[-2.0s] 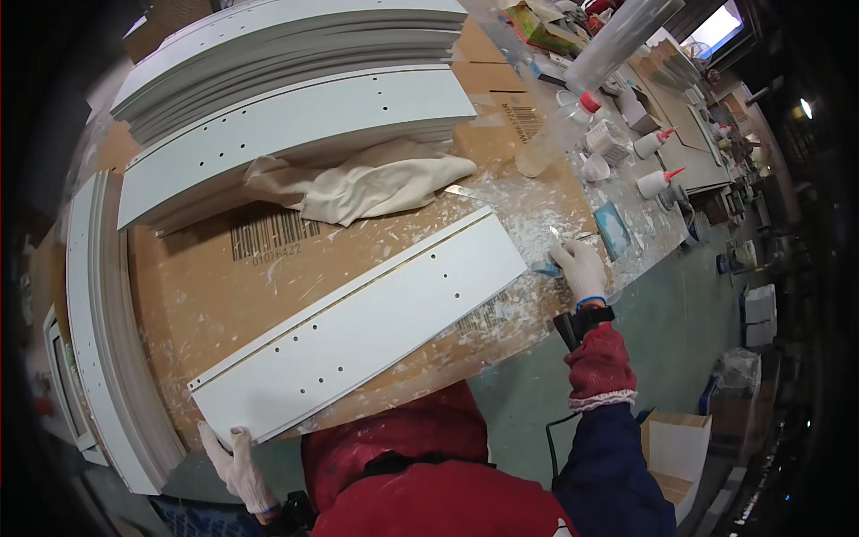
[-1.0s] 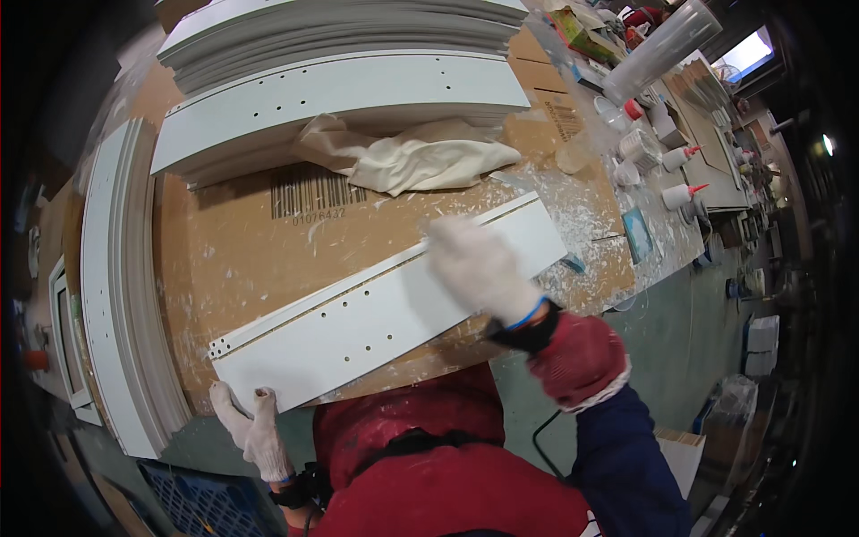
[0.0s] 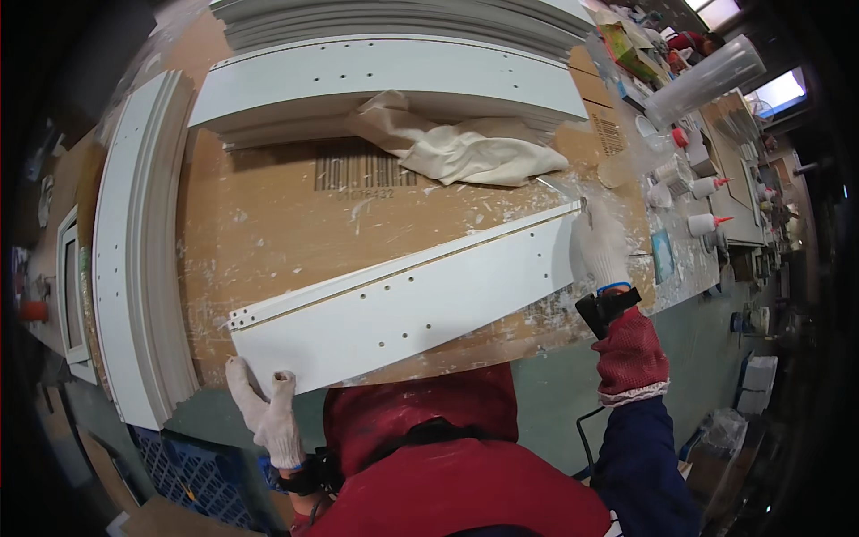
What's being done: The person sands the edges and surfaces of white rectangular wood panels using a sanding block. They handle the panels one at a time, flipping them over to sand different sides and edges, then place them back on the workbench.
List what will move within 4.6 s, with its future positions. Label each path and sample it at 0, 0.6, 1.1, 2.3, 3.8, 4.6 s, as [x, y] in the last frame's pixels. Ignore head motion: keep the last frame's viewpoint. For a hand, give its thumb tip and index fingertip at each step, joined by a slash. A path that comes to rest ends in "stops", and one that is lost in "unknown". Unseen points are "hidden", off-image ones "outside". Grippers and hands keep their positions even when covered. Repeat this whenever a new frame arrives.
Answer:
white wood panel with groove and holes: [413, 298] [402, 309] [376, 316] [400, 318] [419, 308] [425, 292]
thin metal scraper blade: hidden hidden hidden hidden [480, 295] [597, 248]
left hand: [279, 377]/[236, 359] [300, 386]/[260, 359] [292, 387]/[261, 363] [293, 386]/[273, 369] [361, 383]/[333, 328] [309, 388]/[256, 340]
right hand: [583, 214]/[590, 212] [314, 293]/[314, 285] [364, 246]/[374, 244] [575, 210]/[583, 204] [484, 314]/[486, 307] [599, 260]/[605, 261]

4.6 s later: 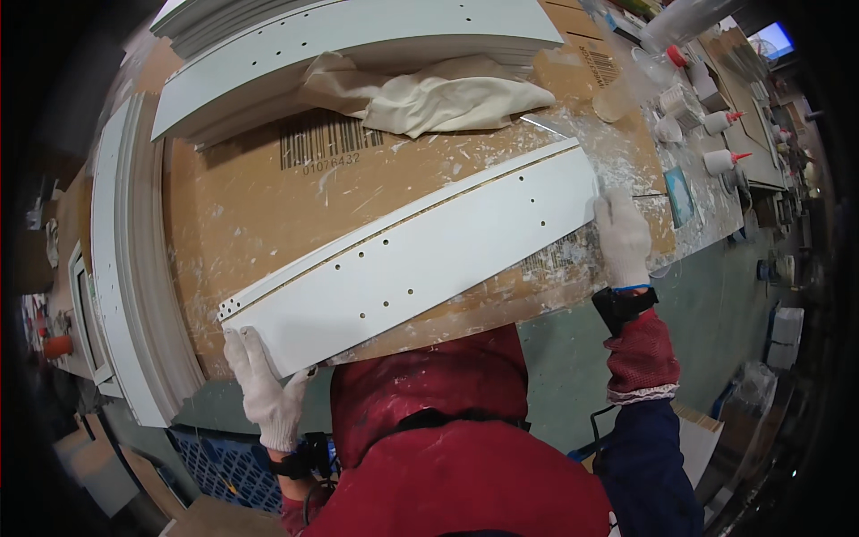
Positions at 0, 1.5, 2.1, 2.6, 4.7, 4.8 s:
white wood panel with groove and holes: [413, 255] [429, 252] [409, 256] [424, 256] [433, 251] [434, 250]
thin metal scraper blade: [599, 187] [330, 332] [433, 254] [490, 209] [517, 218] [546, 202]
left hand: [307, 369]/[245, 329] [336, 359]/[291, 330] [287, 359]/[309, 362] [307, 375]/[329, 370] [308, 359]/[334, 349] [307, 358]/[334, 348]
right hand: [603, 200]/[610, 201] [358, 346]/[357, 344] [452, 273]/[449, 274] [496, 226]/[500, 228] [508, 249]/[517, 250] [542, 227]/[550, 226]

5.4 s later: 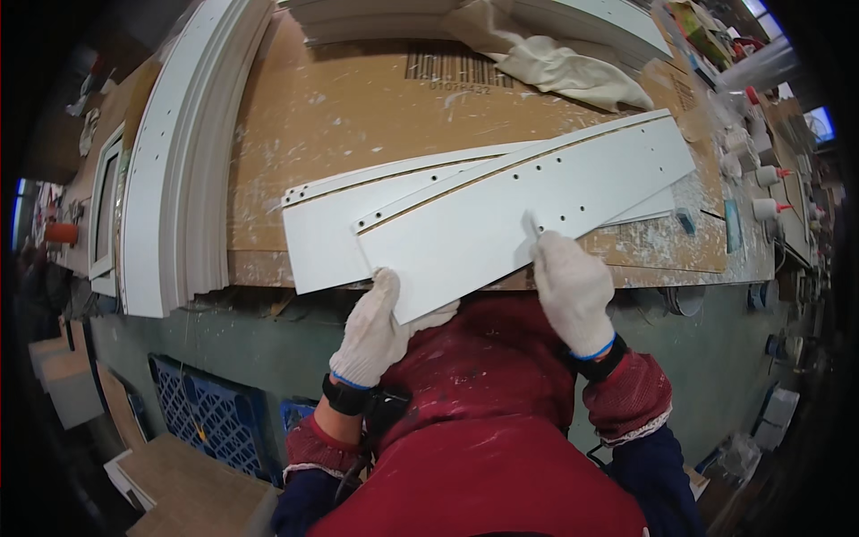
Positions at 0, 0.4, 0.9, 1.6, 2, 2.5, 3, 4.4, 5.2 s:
white wood panel with groove and holes: [540, 201] [545, 206] [542, 199] [480, 231] [452, 238] [463, 249] [463, 265] [512, 228] [476, 236]
thin metal scraper blade: [532, 223] [476, 248] [398, 282] [491, 242] [538, 221] [658, 164] hidden [587, 212] [402, 305]
left hand: [381, 268]/[419, 263] [351, 268]/[421, 258] [325, 278]/[409, 263] [295, 338]/[318, 335] [268, 339]/[280, 330] [258, 335]/[271, 330] [256, 345]/[269, 346] [388, 321]/[389, 299] [288, 353]/[298, 341]
right hand: [539, 252]/[542, 252] [402, 328]/[403, 328] [420, 321]/[421, 315] [669, 180]/[671, 182] [573, 241]/[570, 240] [664, 181]/[663, 183] [637, 161]/[637, 144] [593, 238]/[594, 237] [437, 321]/[431, 311]

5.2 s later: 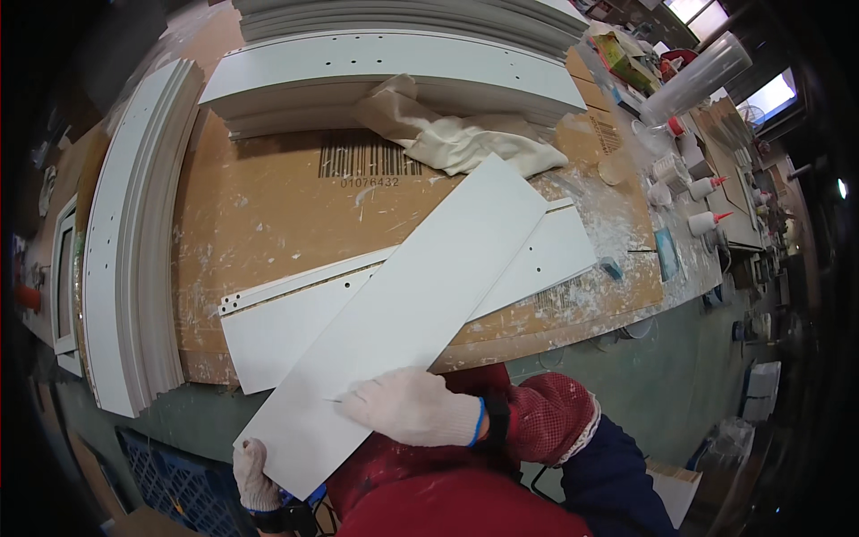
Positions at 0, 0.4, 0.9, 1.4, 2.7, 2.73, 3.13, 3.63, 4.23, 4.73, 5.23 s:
thin metal scraper blade: [333, 400] [444, 294] [546, 190] [497, 190] [482, 180] [498, 176] [322, 314] [500, 165] [485, 171] [442, 248] [350, 353]
left hand: [246, 440]/[254, 428] [241, 455]/[255, 444] [263, 451]/[268, 447] [292, 441]/[295, 428] [279, 429]/[300, 407] [295, 427]/[305, 407] [300, 435]/[307, 405] [304, 439]/[308, 407] [304, 435]/[310, 403] [309, 417]/[321, 387] [348, 415]/[336, 390]
right hand: [366, 411]/[360, 403] [550, 220]/[555, 213] [544, 206]/[551, 204] [507, 197]/[513, 192] [472, 212]/[478, 205] [502, 189]/[512, 187] [350, 325]/[350, 314] [513, 166]/[514, 163] [495, 165]/[503, 162] [462, 258]/[464, 248] [380, 372]/[373, 370]

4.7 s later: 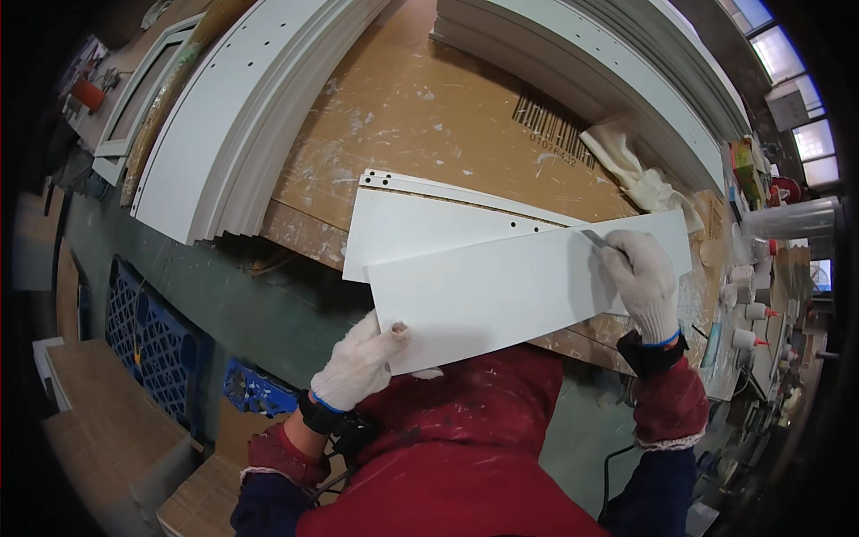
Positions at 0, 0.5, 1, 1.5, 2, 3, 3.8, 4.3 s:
white wood panel with groove and holes: [544, 285] [556, 279] [556, 281] [554, 288] [552, 291] [558, 284] [556, 279] [563, 269]
thin metal scraper blade: [595, 239] [473, 289] [532, 290] [537, 294] [516, 289] [470, 258] [389, 290] [484, 326]
left hand: [404, 332]/[419, 307] [434, 347]/[430, 317] [424, 341]/[437, 307] [337, 287]/[442, 290] [330, 292]/[438, 289] [338, 295]/[442, 293] [316, 301]/[407, 294] [431, 340]/[444, 340]
right hand: [609, 256]/[610, 249] [493, 319]/[489, 314] [539, 311]/[540, 305] [538, 314]/[544, 310] [521, 309]/[526, 302] [476, 282]/[478, 283] [436, 301]/[429, 289] [498, 351]/[489, 337]

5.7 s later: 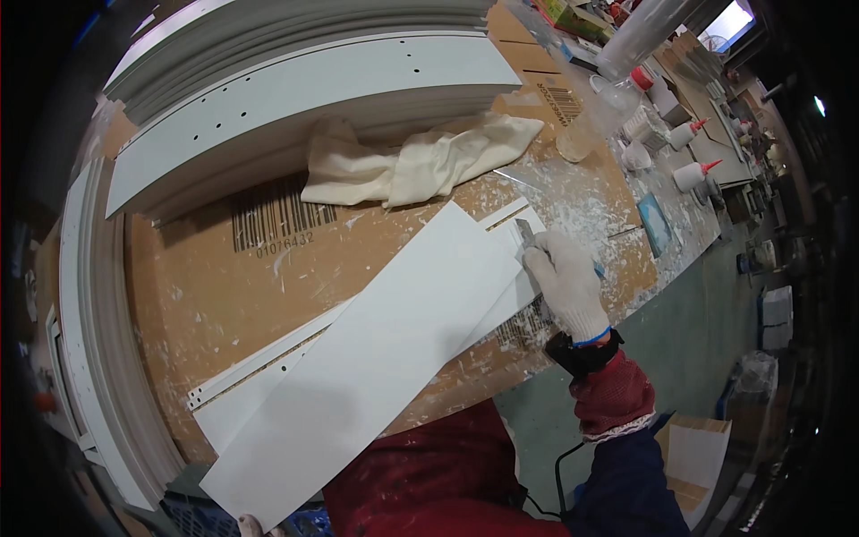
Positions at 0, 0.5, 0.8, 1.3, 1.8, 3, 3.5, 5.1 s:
white wood panel with groove and holes: [369, 357] [375, 361] [352, 351] [358, 349] [361, 355] [381, 352] [378, 348] [393, 361]
thin metal scraper blade: [525, 232] [535, 219] [538, 225] [581, 224] stops
small blue sanding block: [599, 270] [599, 270] [599, 270] [599, 270] [596, 235] hidden [494, 171] [595, 208]
left hand: [242, 513]/[246, 501] [249, 506]/[255, 519] [256, 513]/[256, 510] [237, 512]/[246, 498] [218, 495]/[221, 481] [228, 490]/[232, 480] [232, 495]/[243, 487] [254, 502]/[256, 488]
right hand: [533, 251]/[537, 249] [539, 234]/[530, 233] [547, 245]/[545, 243] [610, 216]/[615, 206] [595, 250]/[600, 227] [472, 172]/[469, 160] [506, 163]/[504, 160] [606, 201]/[602, 188]

